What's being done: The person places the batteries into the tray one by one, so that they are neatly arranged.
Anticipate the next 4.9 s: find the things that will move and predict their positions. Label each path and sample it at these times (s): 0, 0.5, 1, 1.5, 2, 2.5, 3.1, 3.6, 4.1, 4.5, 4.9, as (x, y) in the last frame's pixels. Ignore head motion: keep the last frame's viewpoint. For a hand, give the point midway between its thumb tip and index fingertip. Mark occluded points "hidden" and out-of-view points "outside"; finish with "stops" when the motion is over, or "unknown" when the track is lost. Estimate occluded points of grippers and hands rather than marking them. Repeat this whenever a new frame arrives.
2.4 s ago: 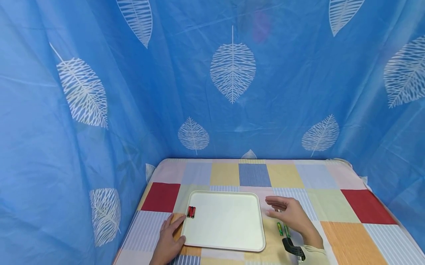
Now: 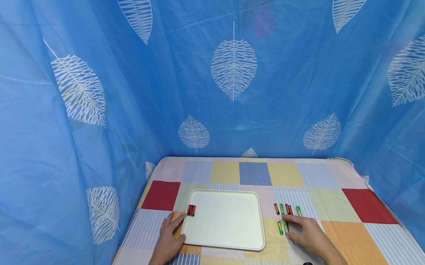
green battery: (287, 227) (289, 225) (283, 219) (268, 209) (250, 203) (235, 200) (216, 202) (203, 209) (199, 210) stops
right hand: (285, 228) (287, 226) (282, 219) (270, 207) (250, 203) (234, 200) (216, 202) (202, 209) (197, 211) stops

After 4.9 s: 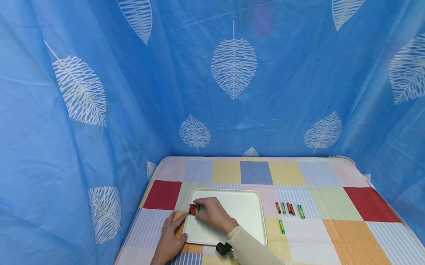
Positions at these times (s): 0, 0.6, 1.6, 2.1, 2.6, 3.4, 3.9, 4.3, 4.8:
right hand: (196, 210) (200, 207) (220, 199) (230, 198) (239, 198) (254, 198) (266, 203) (278, 210) (284, 217)

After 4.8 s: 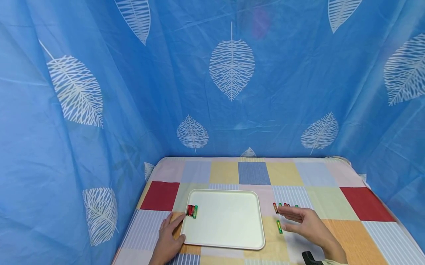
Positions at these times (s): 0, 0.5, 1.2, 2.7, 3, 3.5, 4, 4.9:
green and yellow battery: (280, 227) (280, 227) (279, 225) (279, 222) (273, 220) (263, 214) (251, 207) (231, 200)
right hand: (281, 217) (280, 222) (277, 225) (277, 223) (273, 220) (263, 213) (250, 207) (230, 201)

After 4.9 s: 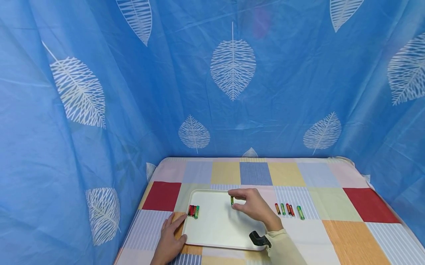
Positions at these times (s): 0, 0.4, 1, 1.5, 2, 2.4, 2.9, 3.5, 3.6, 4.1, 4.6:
green and yellow battery: (232, 200) (225, 201) (213, 205) (205, 211) (201, 212) stops
right hand: (231, 201) (225, 202) (212, 205) (203, 211) (200, 213) (199, 212) (199, 212) (198, 211) (198, 211) (199, 211) (207, 208)

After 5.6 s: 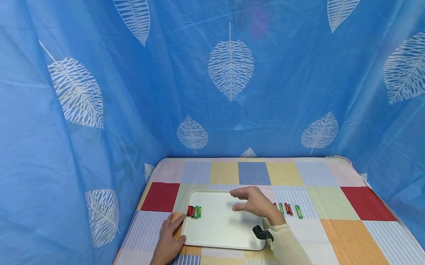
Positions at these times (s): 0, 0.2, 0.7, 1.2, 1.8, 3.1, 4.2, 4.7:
right hand: (232, 202) (237, 200) (255, 199) (273, 202) (291, 208) (297, 211) (301, 211) (295, 209)

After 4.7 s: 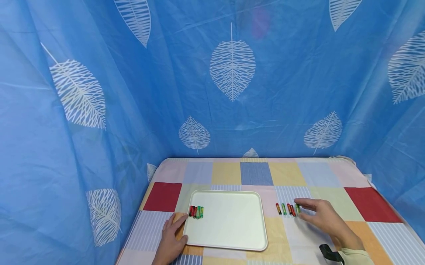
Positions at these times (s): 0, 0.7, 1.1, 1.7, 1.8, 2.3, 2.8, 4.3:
green battery: (297, 209) (281, 207) (267, 207) (238, 203) (233, 203) (213, 209) (207, 211) (204, 212)
right hand: (298, 211) (282, 208) (268, 206) (238, 204) (233, 204) (213, 208) (205, 211) (229, 201)

